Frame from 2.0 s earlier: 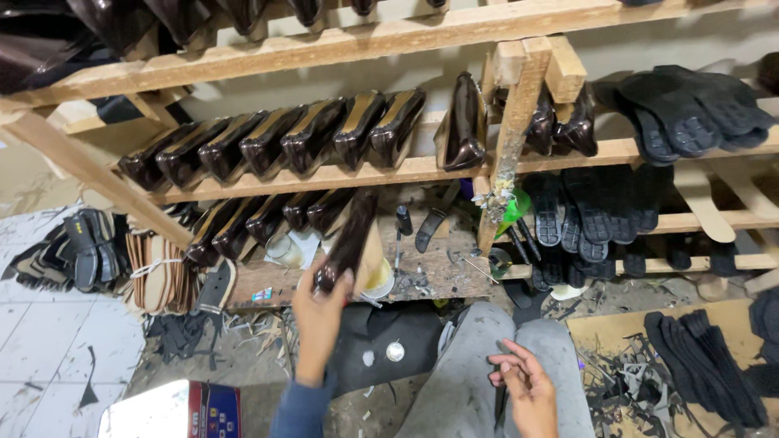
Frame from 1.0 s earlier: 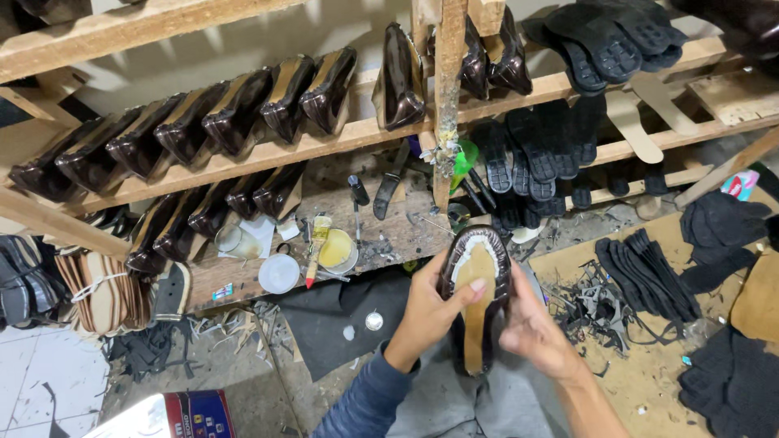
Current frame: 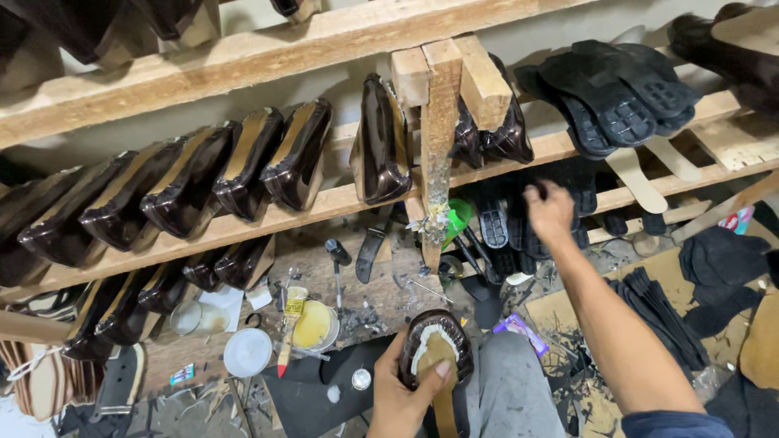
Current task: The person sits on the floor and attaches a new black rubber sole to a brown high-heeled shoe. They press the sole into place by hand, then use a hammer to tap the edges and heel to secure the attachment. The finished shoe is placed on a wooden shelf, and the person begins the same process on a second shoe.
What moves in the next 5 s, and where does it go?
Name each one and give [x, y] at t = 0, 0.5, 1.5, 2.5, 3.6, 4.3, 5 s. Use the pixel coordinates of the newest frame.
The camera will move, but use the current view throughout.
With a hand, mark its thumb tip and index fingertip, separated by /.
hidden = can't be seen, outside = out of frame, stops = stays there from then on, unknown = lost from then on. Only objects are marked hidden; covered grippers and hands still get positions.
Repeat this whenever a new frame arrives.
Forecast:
glossy brown shoe: [439, 371] [442, 377] [443, 379] [416, 321] [422, 372] [439, 392] [443, 394]
black rubber sole: hidden [553, 185] [561, 186] [580, 357] [463, 391] [458, 402] [460, 403]
left hand: [447, 365]/[432, 327] [450, 374]/[441, 335] [451, 378]/[441, 337] [376, 267]/[389, 251] [387, 334]/[423, 301] [452, 376]/[442, 331] [449, 373]/[444, 334]
right hand: [519, 181]/[527, 170] [526, 199]/[549, 177] [535, 187]/[566, 163] [583, 362]/[562, 345] [478, 390]/[462, 382] [473, 398]/[462, 376] [472, 398]/[460, 381]

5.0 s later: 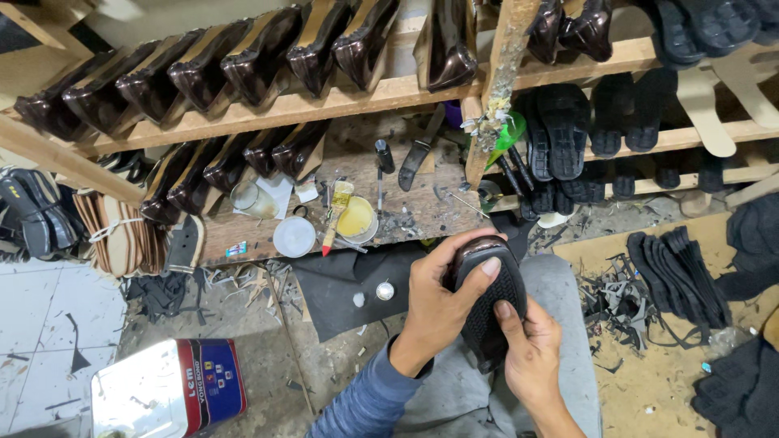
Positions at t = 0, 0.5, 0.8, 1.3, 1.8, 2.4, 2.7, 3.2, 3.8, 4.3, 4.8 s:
glossy brown shoe: [477, 292] [476, 299] [467, 300] [441, 284] [437, 267] [439, 254] [430, 257] [427, 261] [436, 260] [470, 280] [522, 333]
black rubber sole: [493, 302] [491, 307] [480, 307] [446, 285] [444, 262] [451, 242] [437, 248] [432, 254] [440, 253] [468, 277] [528, 371]
left hand: [493, 263]/[491, 231] [491, 265]/[492, 238] [482, 268]/[484, 241] [430, 227]/[435, 211] [418, 200]/[426, 191] [426, 172]/[433, 173] [410, 184]/[417, 183] [399, 190]/[408, 187] [433, 233]/[416, 197] [458, 262]/[422, 214] [484, 407]/[464, 370]
right hand: [501, 305]/[491, 292] [496, 310]/[487, 297] [486, 307]/[476, 301] [451, 285]/[445, 294] [453, 279]/[451, 294] [459, 248]/[457, 264] [446, 256]/[459, 278] [441, 261]/[456, 285] [451, 258]/[465, 281] [504, 307]/[496, 291] [545, 354]/[557, 336]

